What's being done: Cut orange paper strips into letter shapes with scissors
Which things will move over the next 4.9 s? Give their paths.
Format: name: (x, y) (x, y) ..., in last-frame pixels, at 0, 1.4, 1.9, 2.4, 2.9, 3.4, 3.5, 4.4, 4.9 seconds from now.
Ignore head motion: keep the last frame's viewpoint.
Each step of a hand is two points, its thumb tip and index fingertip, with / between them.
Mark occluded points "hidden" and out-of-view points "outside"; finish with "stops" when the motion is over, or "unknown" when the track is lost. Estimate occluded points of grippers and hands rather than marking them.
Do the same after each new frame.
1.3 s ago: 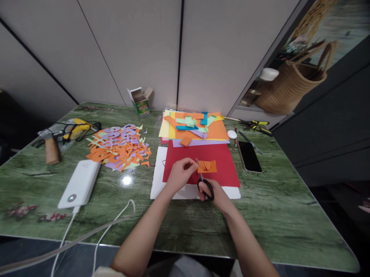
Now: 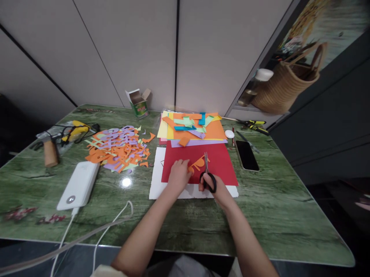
black-handled scissors: (207, 174) (212, 171) (213, 170) (214, 170) (216, 170) (213, 171) (213, 173) (215, 170) (214, 170)
orange paper letter cutout: (197, 164) (196, 175) (197, 177) (199, 176) (202, 177) (198, 178) (197, 181) (200, 178) (200, 178)
left hand: (191, 171)/(191, 161) (195, 172)/(199, 166) (192, 168)/(195, 161) (195, 168)/(197, 164) (197, 169)/(199, 165) (196, 168)/(198, 165) (195, 168)/(198, 164) (187, 163)/(190, 159) (151, 137)/(152, 136)
right hand: (204, 175)/(201, 183) (201, 177)/(208, 170) (202, 175)/(207, 169) (204, 173)/(208, 168) (205, 173)/(211, 168) (204, 172)/(209, 168) (204, 172)/(209, 168) stops

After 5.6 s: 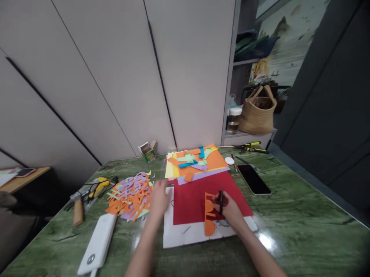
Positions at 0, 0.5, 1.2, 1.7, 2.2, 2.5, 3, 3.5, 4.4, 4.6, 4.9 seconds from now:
black-handled scissors: (221, 202) (218, 205) (207, 213) (207, 213) (206, 212) stops
orange paper letter cutout: (209, 214) (208, 221) (199, 185) (203, 191) (203, 192) (204, 192) (208, 197) (209, 197) (206, 195) stops
left hand: (169, 188)/(169, 182) (202, 205)/(201, 206) (189, 192)/(190, 192) (193, 194)/(194, 196) (193, 195)/(194, 197) (194, 195)/(194, 197) (198, 197)/(198, 199) stops
right hand: (212, 205)/(217, 198) (209, 210)/(213, 202) (204, 216)/(207, 225) (204, 216)/(208, 227) (204, 215)/(209, 228) (204, 215)/(209, 227) (206, 214)/(208, 226) stops

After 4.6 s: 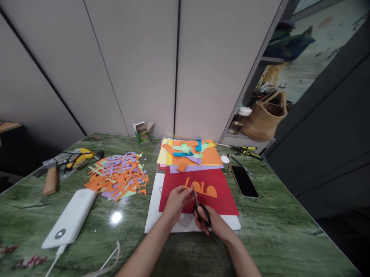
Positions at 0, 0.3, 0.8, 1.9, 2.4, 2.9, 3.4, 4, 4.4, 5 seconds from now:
left hand: (191, 188)/(192, 191) (191, 189)/(192, 190) (191, 189)/(191, 190) (191, 188)/(191, 190) (191, 188)/(191, 191) (185, 185)/(185, 181) stops
right hand: (197, 206)/(196, 219) (197, 206)/(196, 218) (199, 205)/(196, 218) (199, 203)/(193, 217) (199, 202)/(192, 217) (194, 207)/(199, 217) (193, 213)/(198, 218) (194, 213)/(199, 222) (195, 209)/(195, 222) (194, 208)/(194, 220)

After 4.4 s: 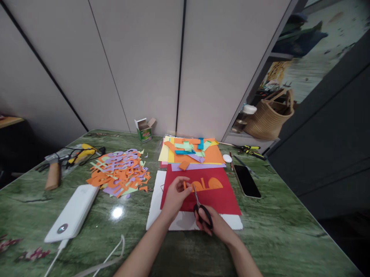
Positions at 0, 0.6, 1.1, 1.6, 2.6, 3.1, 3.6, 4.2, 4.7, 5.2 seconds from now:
orange paper letter cutout: (203, 185) (203, 183) (199, 181) (198, 180) (198, 182) (198, 181) stops

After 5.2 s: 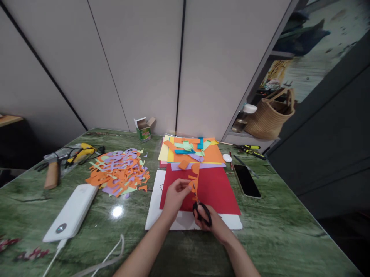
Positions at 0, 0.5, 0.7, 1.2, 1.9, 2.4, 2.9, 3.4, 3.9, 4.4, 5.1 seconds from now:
orange paper letter cutout: (195, 181) (194, 181) (193, 181) (192, 181) (190, 182) (191, 182) (191, 183) (191, 183) (190, 184) (191, 186) (190, 188)
left hand: (191, 187)/(191, 183) (190, 185)/(190, 183) (190, 185)/(190, 183) (190, 185)/(189, 184) (189, 185)/(186, 190) (191, 187)/(189, 191) (191, 186)/(190, 190) (192, 187)/(191, 189) (189, 184)/(189, 187) (192, 189)/(191, 191) (192, 189)/(192, 191)

